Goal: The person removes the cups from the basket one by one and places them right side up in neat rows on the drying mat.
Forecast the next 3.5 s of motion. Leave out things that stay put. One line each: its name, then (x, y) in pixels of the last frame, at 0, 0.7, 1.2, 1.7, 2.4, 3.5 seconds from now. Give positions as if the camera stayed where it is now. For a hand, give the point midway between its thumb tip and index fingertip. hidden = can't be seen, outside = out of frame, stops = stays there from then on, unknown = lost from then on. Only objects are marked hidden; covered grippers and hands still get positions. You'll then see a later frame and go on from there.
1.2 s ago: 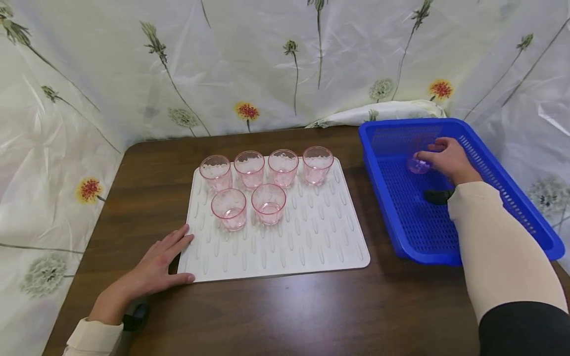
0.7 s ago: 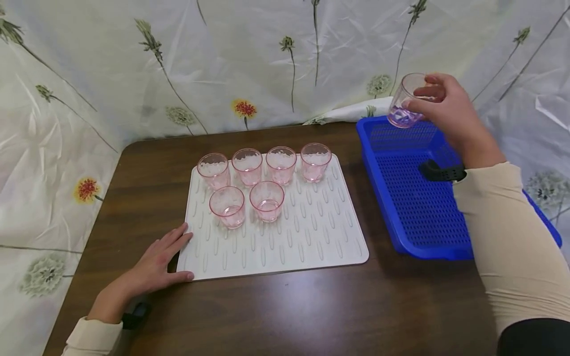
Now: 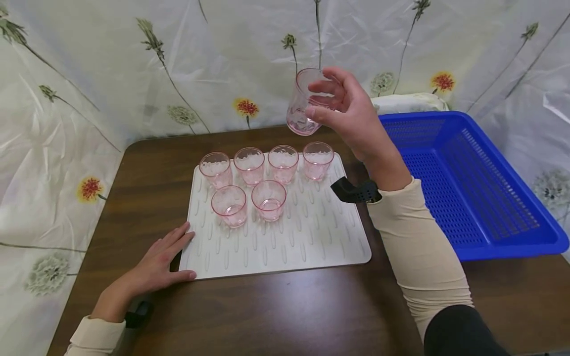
clear pink cup: (306, 102) (304, 153) (305, 180) (306, 195) stops
right hand: (325, 95) (313, 149) (314, 175) (316, 189) (316, 191) (333, 190)

